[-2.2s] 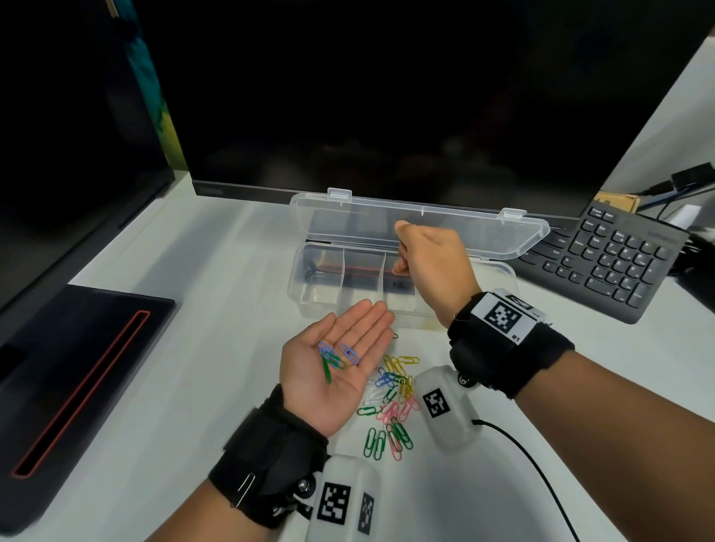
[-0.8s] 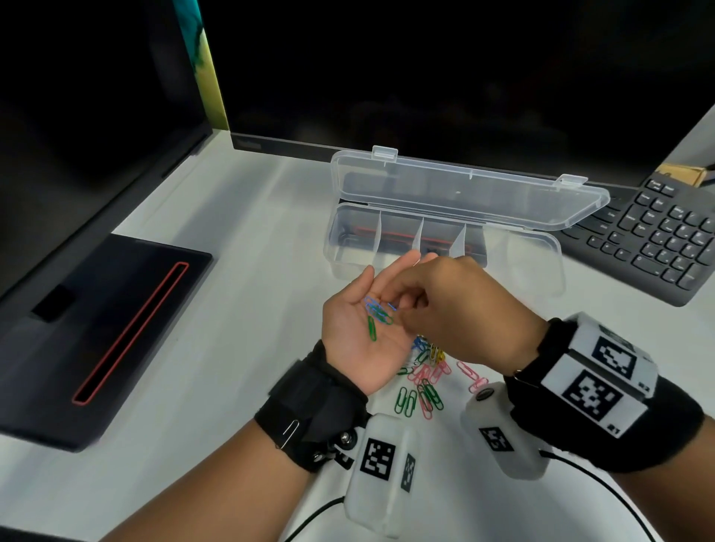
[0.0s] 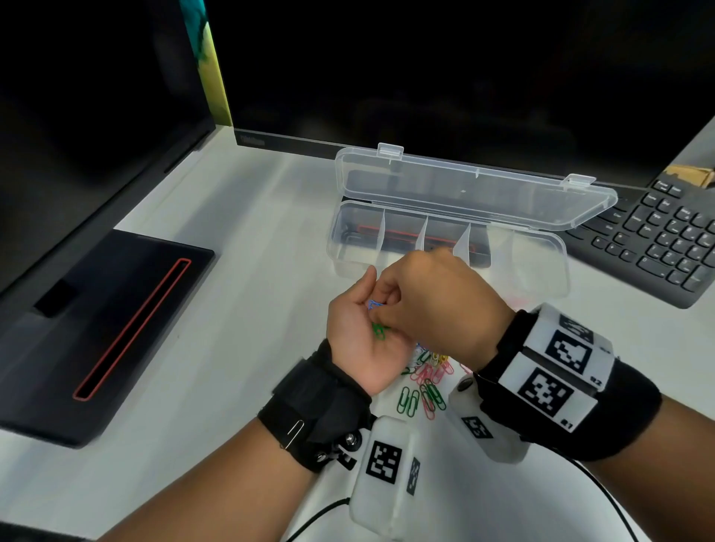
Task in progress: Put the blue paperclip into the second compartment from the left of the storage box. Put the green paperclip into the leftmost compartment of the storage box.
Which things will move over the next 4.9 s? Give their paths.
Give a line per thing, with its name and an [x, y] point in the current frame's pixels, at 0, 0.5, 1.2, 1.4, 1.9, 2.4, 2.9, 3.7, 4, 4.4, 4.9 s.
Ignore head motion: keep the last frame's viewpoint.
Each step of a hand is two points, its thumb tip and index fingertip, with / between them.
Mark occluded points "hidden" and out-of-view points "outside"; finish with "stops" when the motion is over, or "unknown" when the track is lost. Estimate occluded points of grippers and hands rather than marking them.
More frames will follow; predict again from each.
blue paperclips: [373, 304] [396, 273] hidden hidden hidden hidden hidden hidden [395, 284] stops
pair of green paperclips: [379, 330] [377, 325] [367, 324] [364, 321] [353, 314] [358, 221] hidden hidden hidden hidden hidden
bunch of mixed-colour paperclips: [425, 380] [425, 380] [425, 380] [425, 380] [425, 380] [425, 380] [425, 380] [425, 380] [425, 380] [425, 380] [436, 370]
left hand: [377, 275]/[410, 280] [371, 272]/[414, 273] [361, 266]/[402, 261] [358, 265]/[394, 260] [355, 263]/[394, 256] [351, 264]/[382, 270] [347, 263]/[371, 269] [388, 306]/[389, 286] [404, 349]/[390, 317] [384, 315]/[378, 285] [446, 393]/[428, 336]
right hand: [373, 305]/[374, 303] [393, 277]/[388, 264] [389, 235]/[399, 232] [375, 256]/[373, 261] [368, 307]/[349, 298] [358, 223]/[347, 226] [378, 232]/[354, 230] [479, 426]/[474, 331] [437, 400]/[423, 350] [435, 320]/[417, 291] [441, 392]/[435, 322]

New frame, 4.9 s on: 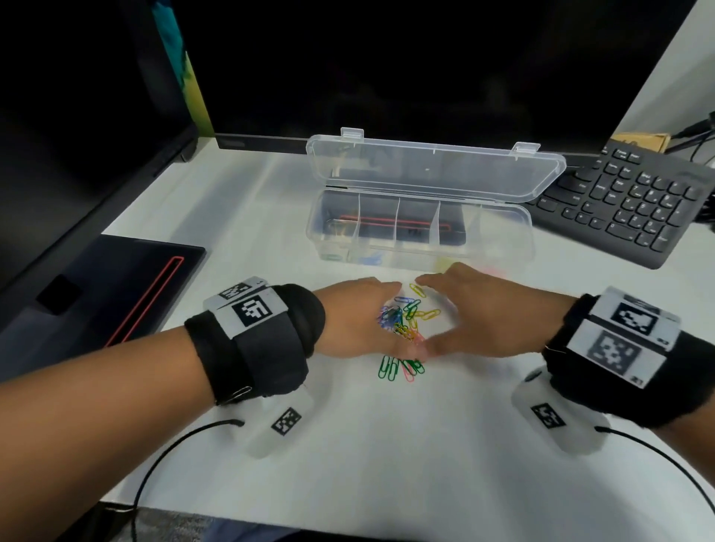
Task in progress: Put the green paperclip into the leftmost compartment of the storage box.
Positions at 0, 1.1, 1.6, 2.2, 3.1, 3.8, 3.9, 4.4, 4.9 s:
bunch of mixed-colour paperclips: [401, 325] [404, 320] [403, 305] [377, 301] [339, 291] [337, 295] [338, 296] [349, 309] [319, 298]
left hand: [420, 353]/[405, 308] [390, 327]/[399, 318] [363, 280]/[376, 279] [380, 286]/[399, 275] [335, 266]/[364, 259] [332, 271]/[362, 265] [334, 271]/[364, 265] [353, 282]/[372, 269] [313, 273]/[340, 261]
right hand: [416, 353]/[411, 294] [389, 346]/[392, 328] [401, 321]/[399, 308] [372, 314]/[347, 302] [396, 342]/[386, 301] [407, 303]/[397, 302] [400, 290]/[391, 290] [342, 312]/[330, 298] [420, 355]/[414, 302]

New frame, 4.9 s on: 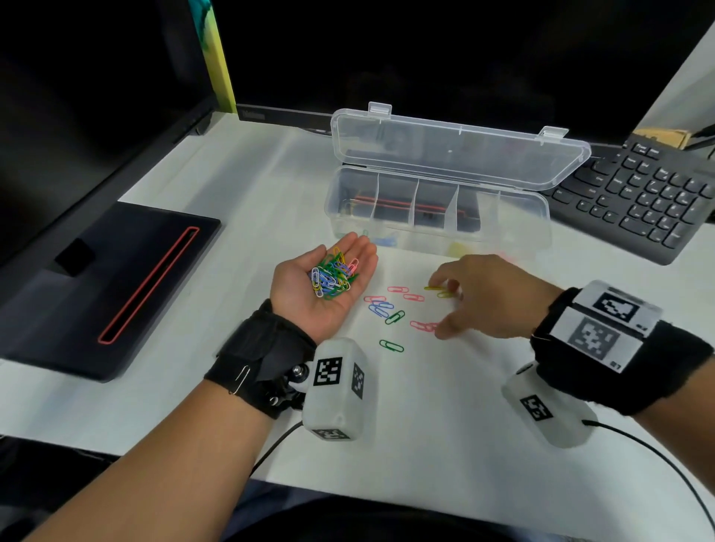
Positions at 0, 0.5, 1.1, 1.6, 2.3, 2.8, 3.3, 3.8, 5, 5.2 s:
bunch of mixed-colour paperclips: [333, 276] [327, 279] [331, 289] [377, 301] [330, 274] [311, 279] [299, 293] [309, 300] [288, 299] [294, 303]
left hand: [329, 249]/[358, 239] [325, 252]/[354, 242] [331, 259]/[360, 251] [384, 271]/[409, 257] [329, 246]/[356, 237] [310, 252]/[338, 242] [299, 263]/[326, 255] [327, 268]/[332, 261] [286, 271]/[314, 263] [291, 275]/[319, 268]
right hand: [433, 335]/[428, 284] [376, 345]/[362, 295] [428, 305]/[420, 302] [375, 282]/[377, 274] [408, 302]/[463, 310] [370, 330]/[367, 313] [398, 298]/[394, 301] [306, 294]/[297, 281] [360, 316]/[350, 319] [375, 311]/[358, 316]

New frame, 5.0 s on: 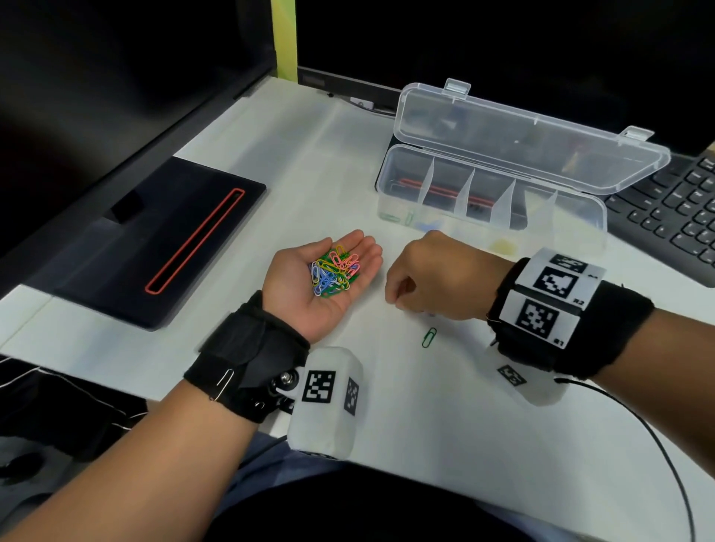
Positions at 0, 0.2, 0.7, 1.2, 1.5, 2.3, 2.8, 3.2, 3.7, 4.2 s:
bunch of mixed-colour paperclips: [334, 272] [340, 276] [385, 293] [371, 264] [369, 269] [398, 277] [393, 264] [394, 248] stops
left hand: [335, 243]/[365, 238] [339, 248]/[370, 244] [387, 265]/[425, 267] [374, 240]/[402, 237] [371, 242]/[400, 240] [402, 250]/[441, 246] [401, 237]/[429, 236] [398, 223]/[426, 220] stops
right hand: [403, 298]/[391, 300] [418, 295]/[399, 298] [410, 249]/[405, 238] [426, 358]/[422, 294] [438, 309]/[418, 308] [429, 242]/[422, 246] [452, 326]/[448, 328] [437, 304]/[417, 290] [444, 293]/[432, 283] [449, 298]/[439, 296]

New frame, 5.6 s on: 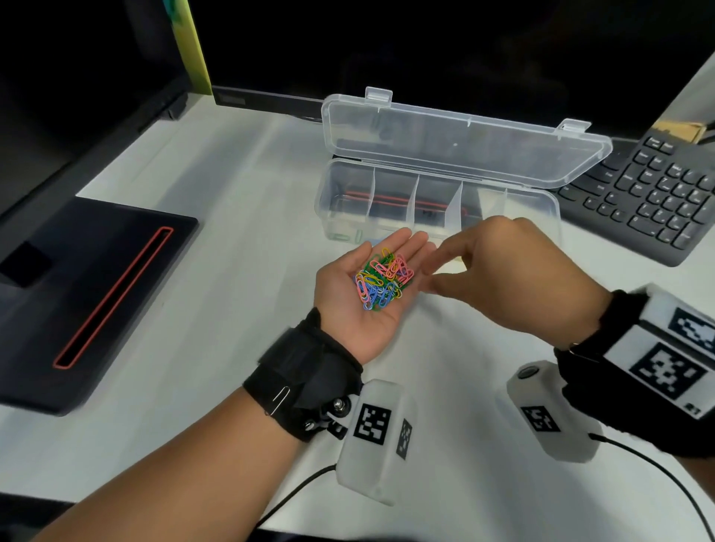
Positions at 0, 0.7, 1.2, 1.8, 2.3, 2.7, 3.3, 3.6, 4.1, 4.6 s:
bunch of mixed-colour paperclips: [382, 280] [386, 277] [388, 283] [391, 288] [394, 296] [396, 300] [392, 292] [393, 290] [391, 288] [390, 293]
small bunch of green paperclips: hidden hidden [428, 244] hidden hidden hidden [392, 250] [463, 222] [451, 219] hidden
left hand: [374, 250]/[411, 240] [377, 245]/[415, 237] [386, 250]/[423, 246] [389, 254]/[429, 253] [390, 254]/[431, 255] [398, 260]/[417, 267] [390, 255]/[436, 253] [385, 252]/[431, 254] [383, 251]/[433, 250] [388, 256]/[417, 257]
right hand: [415, 279]/[416, 276] [414, 264]/[408, 270] [437, 236]/[453, 257] [428, 195]/[464, 232] [395, 272]/[374, 273] [393, 274]/[383, 276] [403, 249]/[407, 262] [462, 217]/[473, 231] [419, 195]/[436, 218] [389, 266]/[381, 268]

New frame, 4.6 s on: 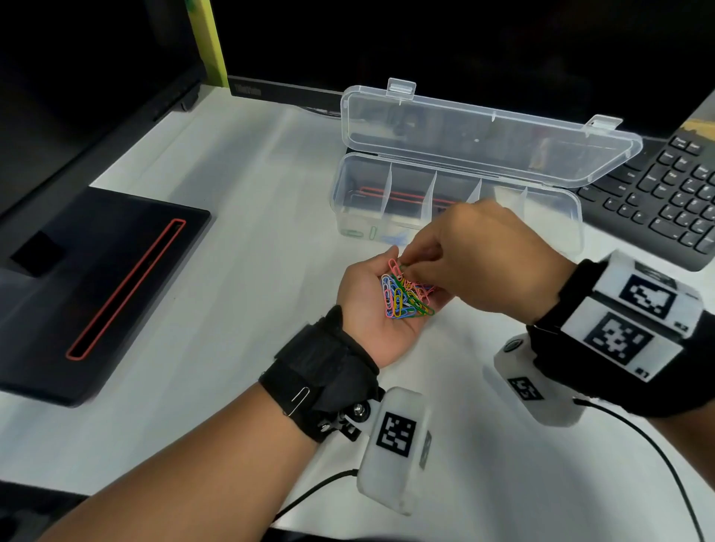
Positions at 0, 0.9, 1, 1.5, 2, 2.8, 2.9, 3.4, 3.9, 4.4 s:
bunch of mixed-colour paperclips: [406, 292] [394, 280] [394, 279] [391, 278] [395, 279] [390, 280] [391, 279] [393, 281] [393, 280] [338, 278]
small bunch of green paperclips: hidden hidden hidden hidden [492, 270] [456, 254] [451, 253] [430, 243] [491, 289] [439, 265]
left hand: [404, 253]/[436, 255] [381, 244]/[425, 238] [379, 243]/[422, 236] [378, 243]/[422, 234] [384, 243]/[429, 235] [381, 244]/[425, 236] [381, 245]/[425, 237] [382, 243]/[425, 234] [383, 243]/[427, 237] [327, 241]/[367, 230]
right hand: [406, 264]/[398, 266] [458, 207]/[482, 255] [440, 227]/[450, 277] [412, 291]/[433, 306] [486, 254]/[511, 248] [405, 280]/[398, 284] [406, 277]/[400, 285] [434, 250]/[442, 268] [465, 226]/[490, 264] [441, 131]/[483, 181]

